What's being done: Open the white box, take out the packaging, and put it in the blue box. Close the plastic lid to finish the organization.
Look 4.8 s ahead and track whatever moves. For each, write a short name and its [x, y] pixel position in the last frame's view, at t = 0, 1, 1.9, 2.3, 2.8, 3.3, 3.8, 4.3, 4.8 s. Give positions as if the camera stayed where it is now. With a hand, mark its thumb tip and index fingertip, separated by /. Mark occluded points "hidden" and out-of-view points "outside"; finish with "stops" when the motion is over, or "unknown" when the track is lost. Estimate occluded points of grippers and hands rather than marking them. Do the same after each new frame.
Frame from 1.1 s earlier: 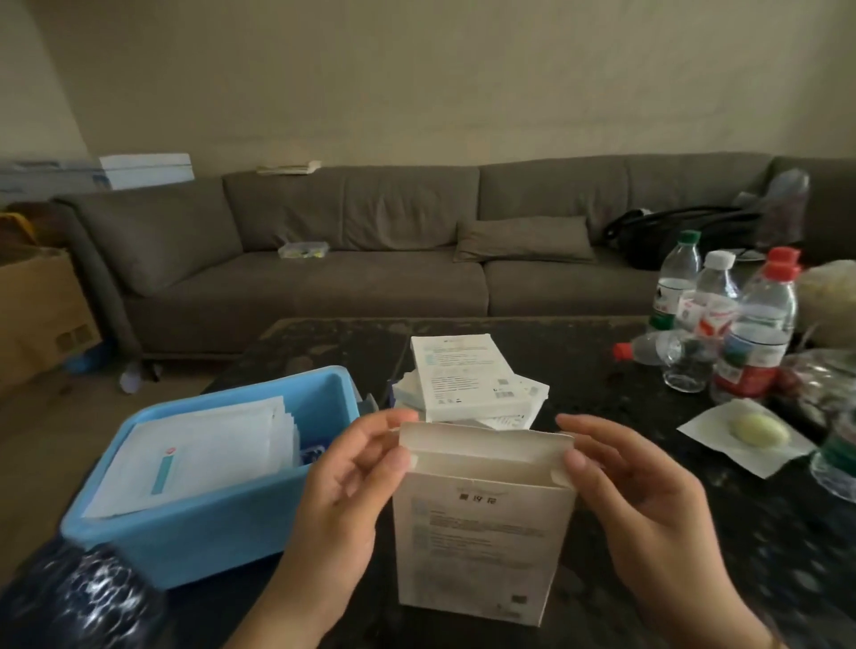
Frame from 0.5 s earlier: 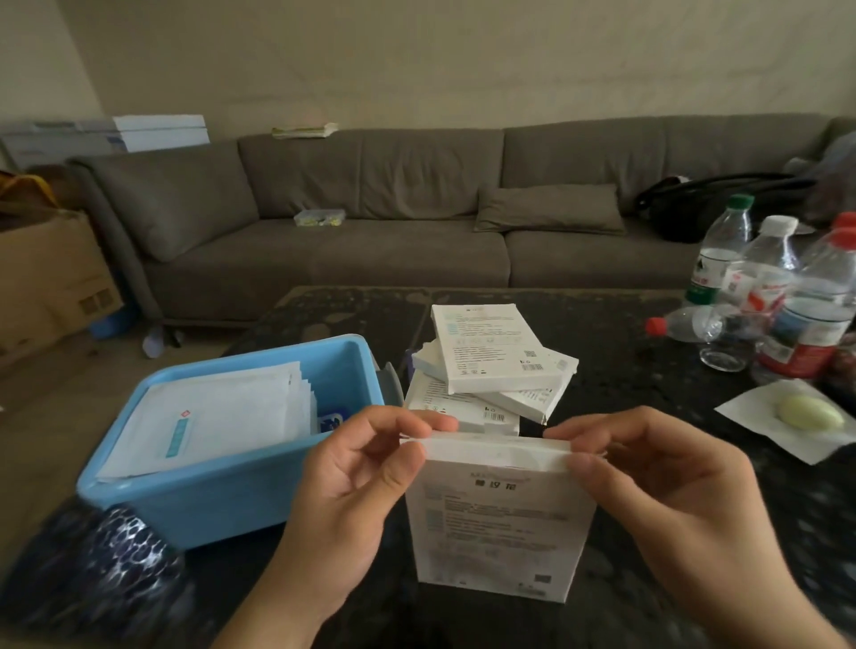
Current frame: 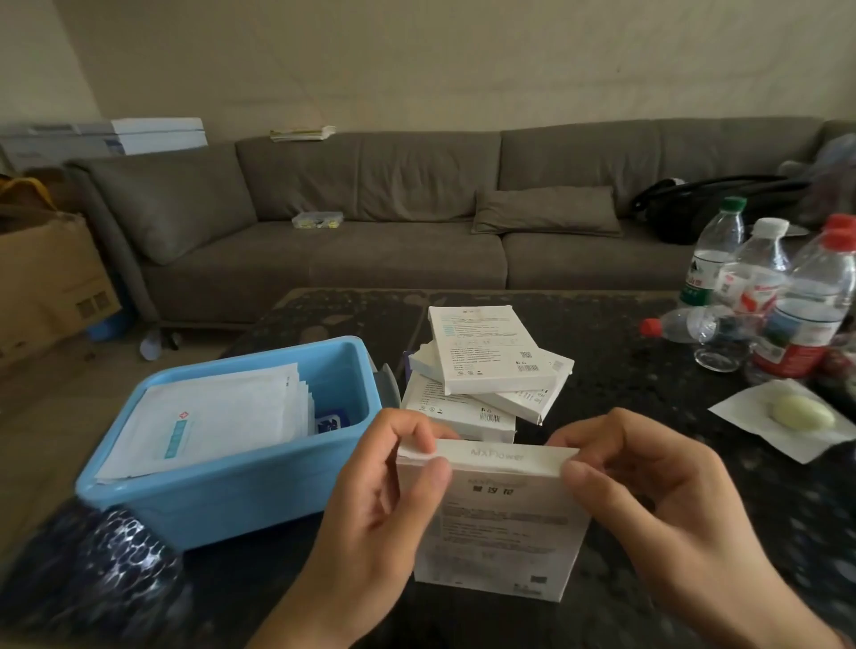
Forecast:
white cardboard box with printed text: [495, 519] [497, 538] [482, 526] [481, 525] [474, 523] [486, 498] [480, 493] [636, 395] [593, 394]
left hand: [453, 461]/[441, 461] [474, 492]/[457, 478] [504, 488]/[507, 456] [502, 449]/[505, 448] [498, 447]/[503, 444] [504, 454]/[486, 414] [511, 445]/[472, 381] [509, 448]/[505, 409] [300, 223]/[307, 219]
right hand: [551, 474]/[568, 485] [514, 447]/[496, 458] [539, 539]/[526, 522] [541, 540]/[527, 519] [521, 473]/[518, 468] [510, 524]/[514, 529] [542, 510]/[560, 484] [658, 421]/[701, 425] [439, 310]/[444, 289]

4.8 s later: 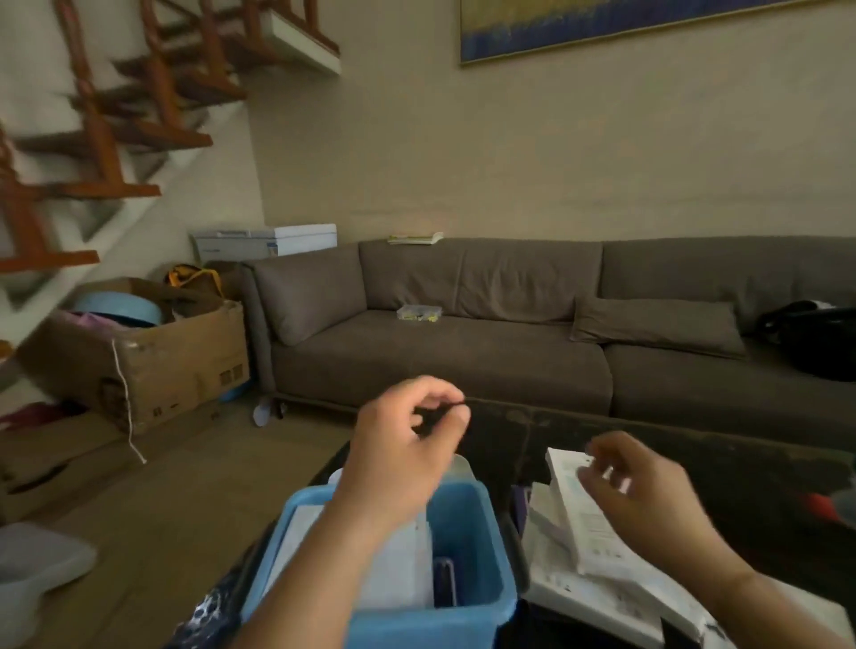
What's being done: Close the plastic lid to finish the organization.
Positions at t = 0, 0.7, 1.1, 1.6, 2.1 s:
white plastic lid with handle: [441, 471] [397, 473] [373, 430] [381, 552] [385, 546]
left hand: [466, 403]/[472, 398] [328, 442]/[320, 478] [260, 405]/[285, 415] [289, 548]/[283, 524] [279, 551]/[271, 546]
right hand: [574, 478]/[579, 455] [440, 452]/[458, 466] [461, 385]/[455, 411] [461, 558]/[469, 521] [471, 528]/[496, 492]

